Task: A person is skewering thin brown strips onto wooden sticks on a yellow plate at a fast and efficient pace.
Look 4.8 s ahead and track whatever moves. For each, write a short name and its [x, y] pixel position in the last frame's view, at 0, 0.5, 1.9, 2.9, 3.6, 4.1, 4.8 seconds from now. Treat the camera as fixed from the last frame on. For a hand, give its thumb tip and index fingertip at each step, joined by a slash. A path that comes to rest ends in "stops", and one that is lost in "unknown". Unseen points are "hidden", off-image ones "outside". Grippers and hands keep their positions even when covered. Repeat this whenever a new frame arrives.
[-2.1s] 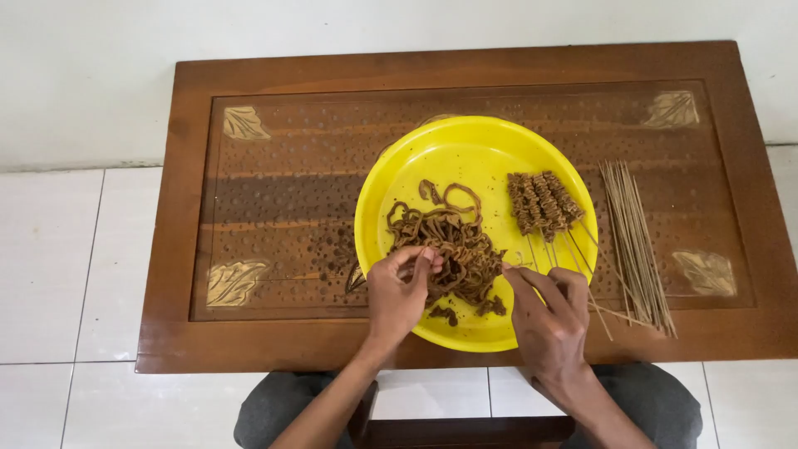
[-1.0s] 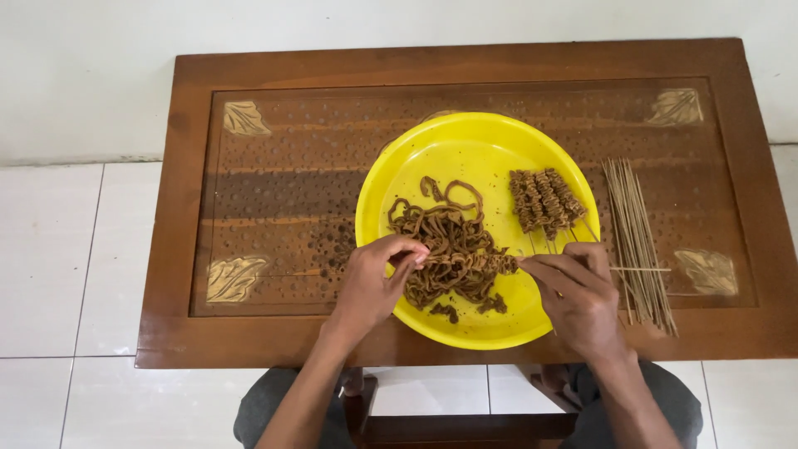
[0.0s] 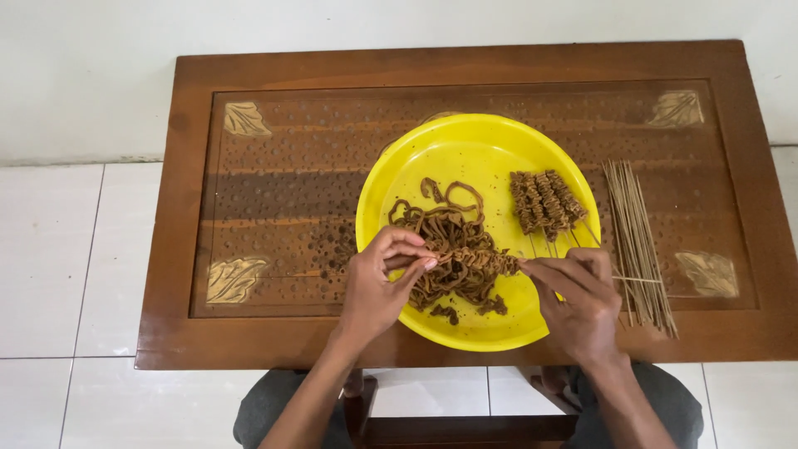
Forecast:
wooden skewer threaded with brown strips: [489, 261] [490, 267] [486, 280] [493, 282] [492, 281] [479, 262] [478, 270]
left hand: [432, 261]/[422, 246] [425, 258]/[423, 245] [441, 281]/[445, 289] [437, 290]/[447, 299] [432, 298]/[443, 294] [434, 265]/[433, 247] [438, 266]/[454, 259]
right hand: [532, 264]/[521, 266] [533, 266]/[524, 269] [521, 276]/[510, 277] [528, 282]/[521, 277] [540, 273]/[528, 277] [523, 274]/[515, 267] [510, 277]/[511, 276]

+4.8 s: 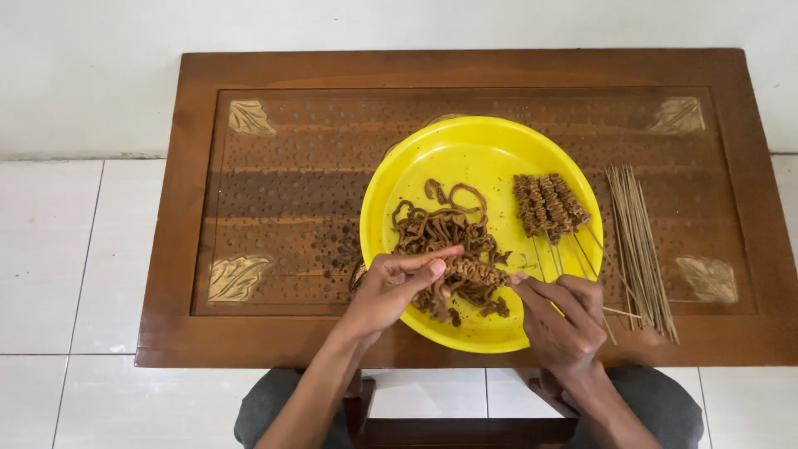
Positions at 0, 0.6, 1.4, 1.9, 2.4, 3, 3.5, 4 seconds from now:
wooden skewer threaded with brown strips: [483, 272] [489, 271] [497, 277] [501, 274] [483, 266] [476, 264] [481, 262] [484, 268]
left hand: [444, 267]/[460, 260] [444, 275]/[458, 271] [444, 282]/[450, 283] [441, 285]/[449, 281] [440, 266]/[434, 267] [435, 260]/[435, 253] [443, 263]/[438, 250] [433, 261]/[432, 255]
right hand: [514, 279]/[515, 278] [518, 274]/[524, 278] [539, 268]/[534, 281] [548, 265]/[541, 278] [529, 274]/[521, 277] [513, 282]/[513, 281] [515, 280]/[517, 277] [523, 280]/[523, 276]

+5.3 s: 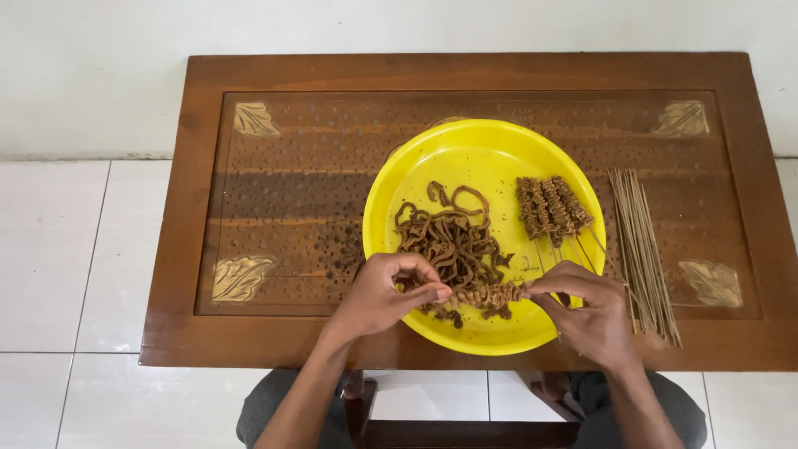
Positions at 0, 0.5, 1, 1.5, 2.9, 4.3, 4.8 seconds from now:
wooden skewer threaded with brown strips: [495, 294] [495, 275] [482, 268] [490, 271] [484, 273] [477, 265] [498, 253]
left hand: [447, 293]/[445, 291] [441, 267]/[446, 269] [441, 265]/[444, 241] [451, 270]/[457, 247] [429, 252]/[443, 254] [448, 269]/[456, 278] [425, 263]/[443, 246]
right hand: [529, 293]/[523, 292] [535, 279]/[527, 283] [517, 286]/[515, 285] [519, 287]/[522, 290] [517, 286]/[520, 290] [506, 285]/[504, 281] [516, 280]/[522, 272]

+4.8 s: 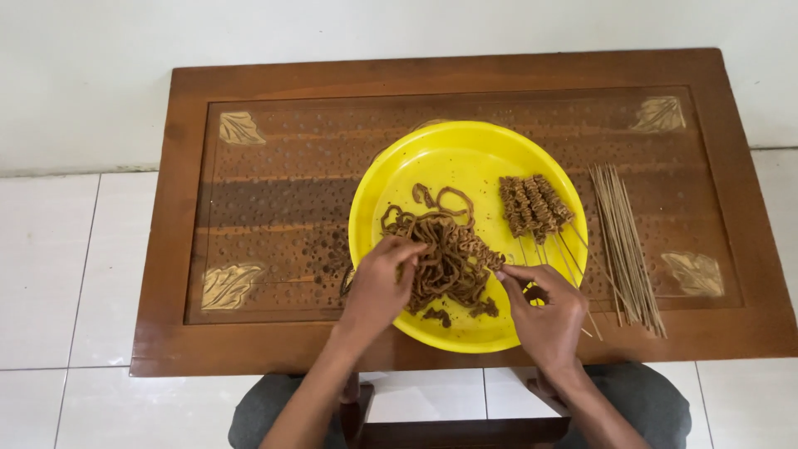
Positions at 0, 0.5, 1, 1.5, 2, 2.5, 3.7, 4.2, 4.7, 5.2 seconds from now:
wooden skewer threaded with brown strips: [480, 251] [486, 247] [487, 242] [507, 231] [460, 237] [464, 238] [460, 270] [459, 270] [459, 270] [469, 266]
short curled brown strip: [421, 193] [421, 193] [421, 193] [421, 193] [393, 172] [441, 169] stops
left hand: [411, 264]/[427, 246] [398, 282]/[398, 269] [391, 251]/[397, 240] [383, 222]/[381, 224] [380, 179]/[386, 174] [369, 219]/[373, 209] [419, 255]/[418, 246] [417, 255]/[415, 242] [421, 261]/[418, 240] [429, 265]/[419, 239]
right hand: [499, 277]/[504, 268] [510, 272]/[512, 261] [511, 266]/[515, 258] [529, 260]/[537, 252] [481, 267]/[490, 259] [487, 269]/[493, 260] [488, 298]/[491, 286] [488, 298]/[491, 288] [488, 302]/[490, 289] [495, 297]/[498, 287]

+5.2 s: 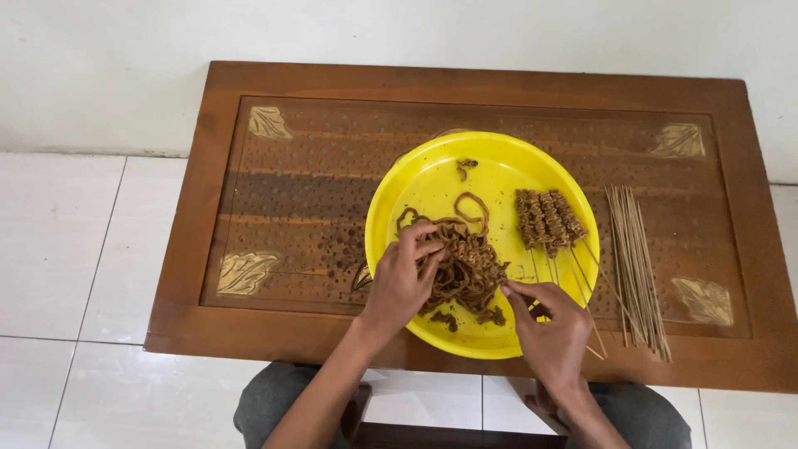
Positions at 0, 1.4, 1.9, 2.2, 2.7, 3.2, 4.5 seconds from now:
wooden skewer threaded with brown strips: [483, 262] [479, 268] [482, 271] [491, 270] [489, 277] [485, 272] [483, 289]
left hand: [443, 257]/[436, 232] [439, 258]/[441, 259] [439, 255]/[438, 274] [440, 260]/[443, 270] [433, 260]/[433, 278] [435, 264]/[423, 267] [437, 277]/[436, 285]
right hand: [505, 294]/[509, 284] [515, 291]/[516, 283] [516, 291]/[516, 285] [525, 288]/[527, 281] [530, 289]/[530, 285] [530, 287]/[526, 285] [520, 296]/[522, 293]

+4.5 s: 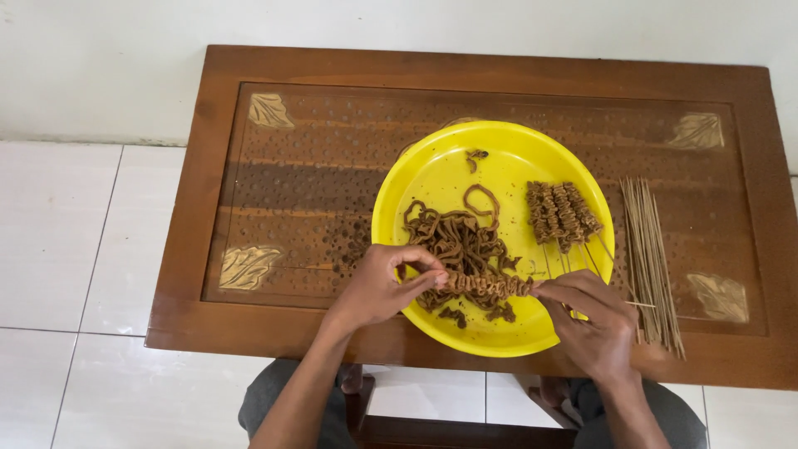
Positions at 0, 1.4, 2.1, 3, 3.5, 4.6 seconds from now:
wooden skewer threaded with brown strips: [495, 287] [486, 270] [493, 263] [495, 271] [497, 285] [496, 278]
left hand: [449, 275]/[447, 283] [450, 271]/[452, 261] [438, 260]/[436, 258] [438, 259]/[442, 261] [443, 269]/[442, 279] [452, 261]/[455, 253]

